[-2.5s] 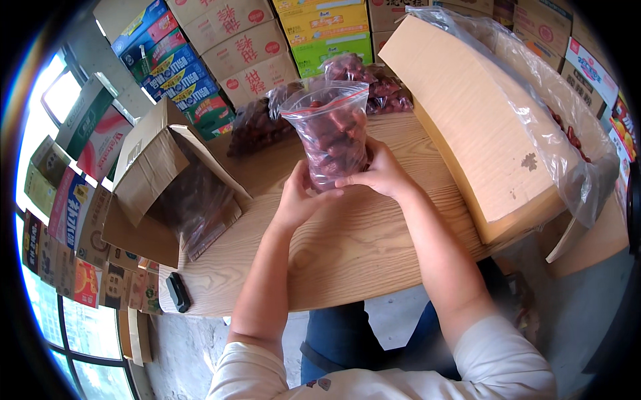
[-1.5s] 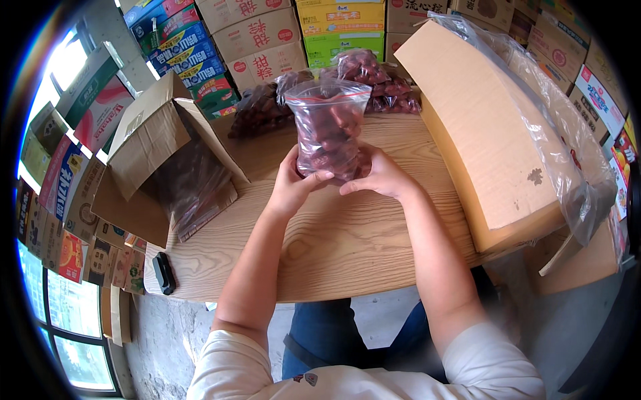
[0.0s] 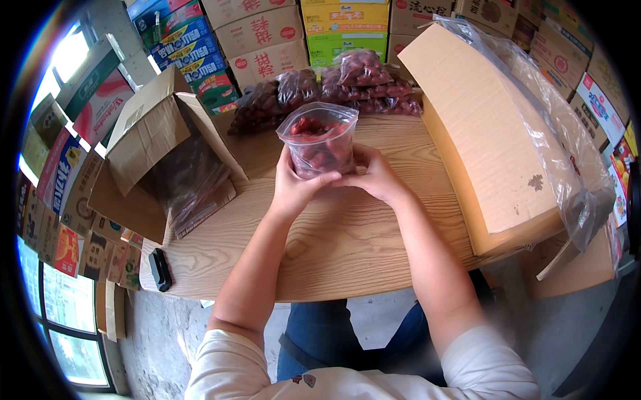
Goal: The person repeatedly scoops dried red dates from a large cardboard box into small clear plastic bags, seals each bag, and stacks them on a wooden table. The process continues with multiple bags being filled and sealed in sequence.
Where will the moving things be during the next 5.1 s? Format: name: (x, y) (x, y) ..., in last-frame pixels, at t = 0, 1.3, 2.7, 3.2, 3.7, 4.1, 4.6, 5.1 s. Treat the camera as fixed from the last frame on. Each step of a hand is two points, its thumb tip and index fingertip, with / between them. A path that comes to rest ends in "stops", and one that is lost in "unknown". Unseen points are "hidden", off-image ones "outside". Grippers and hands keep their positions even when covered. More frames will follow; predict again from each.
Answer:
clear zip bag filled with red dates: (320, 143) (329, 157) (332, 174) (331, 172) (331, 176) stops
left hand: (338, 173)/(311, 138) (338, 173)/(317, 139) (345, 176)/(326, 137) (336, 167)/(327, 140) (324, 154)/(322, 137) (312, 149)/(312, 143) stops
right hand: (335, 188)/(333, 146) (375, 131)/(373, 129) (374, 134)/(371, 131) (376, 133)/(373, 131) (372, 133)/(370, 127) (366, 135)/(369, 134) (367, 133)/(368, 133) (362, 137)/(367, 139)

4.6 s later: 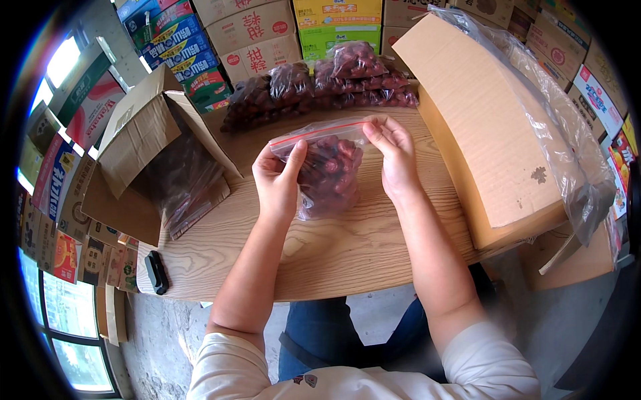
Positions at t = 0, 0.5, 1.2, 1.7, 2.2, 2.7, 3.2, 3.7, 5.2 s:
left hand: (303, 143)/(303, 141) (303, 144)/(304, 142) (282, 143)/(282, 142) (298, 144)/(301, 140) (307, 151)/(307, 143) (314, 150)/(313, 155) (315, 152)/(314, 157) (301, 149)/(299, 152) (317, 150)/(315, 151)
right hand: (362, 125)/(364, 126) (358, 130)/(363, 131) (361, 129)/(367, 132) (354, 133)/(356, 132) (346, 142)/(350, 145) (346, 143)/(347, 140) (341, 148)/(344, 145) (342, 145)/(347, 145) (344, 144)/(350, 142)

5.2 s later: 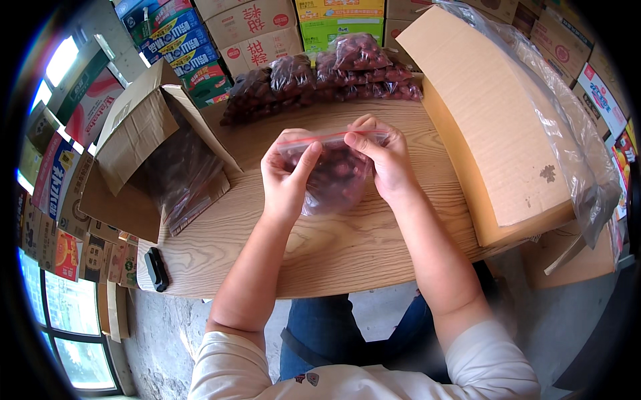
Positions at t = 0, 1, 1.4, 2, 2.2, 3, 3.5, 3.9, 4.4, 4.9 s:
clear zip bag filled with red dates: (333, 173) (331, 168) (335, 173) (331, 170) (332, 166) (333, 152) (334, 153) (335, 156) (344, 150) (324, 137)
left hand: (319, 143)/(316, 145) (309, 137)/(305, 133) (330, 151)/(329, 150) (311, 143)/(309, 139) (322, 145)/(314, 127) (332, 151)/(323, 139) (318, 140)/(322, 133) (308, 136)/(318, 132) (343, 161)/(332, 148) (324, 141)/(318, 133)
right hand: (347, 138)/(353, 135) (370, 123)/(380, 130) (346, 152)/(346, 134) (354, 127)/(360, 133) (371, 120)/(374, 125) (338, 139)/(338, 137) (350, 124)/(344, 127) (353, 124)/(343, 124) (340, 137)/(343, 129) (333, 146)/(333, 139)

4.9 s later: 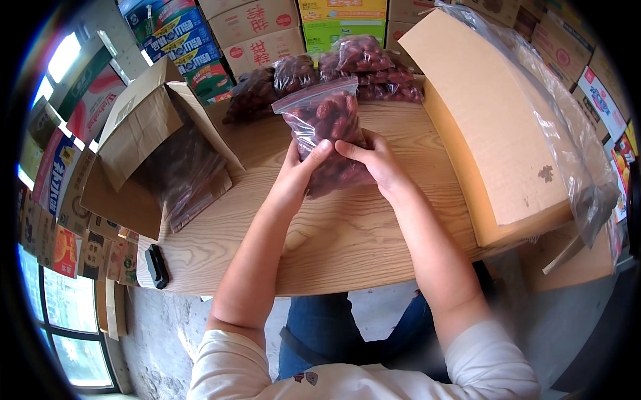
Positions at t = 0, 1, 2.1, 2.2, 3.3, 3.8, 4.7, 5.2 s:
clear zip bag filled with red dates: (327, 137) (326, 142) (296, 57) (297, 48) (311, 60) stops
empty clear zip bag: hidden hidden hidden hidden (181, 189) (194, 190) (327, 127) (316, 135)
left hand: (327, 141)/(321, 133) (323, 140)/(317, 129) (301, 134)/(321, 129) (303, 135)/(323, 130) (312, 138)/(330, 135) (300, 139)/(316, 136) (318, 155)/(322, 145) (310, 147)/(311, 146)
right hand: (336, 146)/(335, 139) (331, 152)/(332, 135) (320, 76)/(299, 41) (318, 66)/(295, 33) (216, 199)/(207, 195) (222, 151)/(220, 138) (351, 141)/(358, 139) (332, 141)/(340, 115)

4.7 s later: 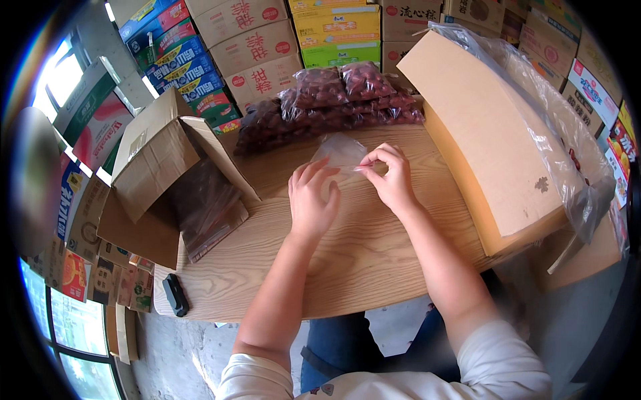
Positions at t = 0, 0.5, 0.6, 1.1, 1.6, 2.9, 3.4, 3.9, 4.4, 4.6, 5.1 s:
empty clear zip bag: (339, 157) (330, 166) (329, 165) (318, 171) (318, 169) (327, 158) (345, 157) (339, 158) (339, 164) (354, 159) (349, 162)
left hand: (332, 184)/(335, 174) (324, 176)/(325, 176) (327, 177)/(327, 180) (339, 178)/(337, 185) (339, 178)/(338, 183) (336, 184)/(339, 174) (329, 187)/(339, 168) (321, 187)/(333, 167) (318, 190)/(325, 167) (329, 187)/(339, 162) (314, 195)/(327, 170)
right hand: (361, 168)/(368, 166) (345, 171)/(351, 145) (335, 136)/(338, 109) (336, 100)/(308, 82) (334, 101)/(313, 75) (355, 142)/(355, 130) (376, 165)/(378, 161) (368, 169)/(372, 159) outside unknown

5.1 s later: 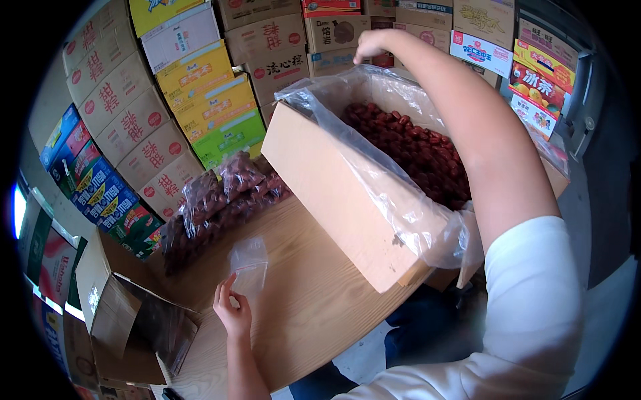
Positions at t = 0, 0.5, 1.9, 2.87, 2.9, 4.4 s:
right hand: (353, 65)/(363, 55) (352, 120)/(352, 101) (358, 142)/(361, 129) (397, 158)/(401, 149) (388, 153)/(389, 143) unknown

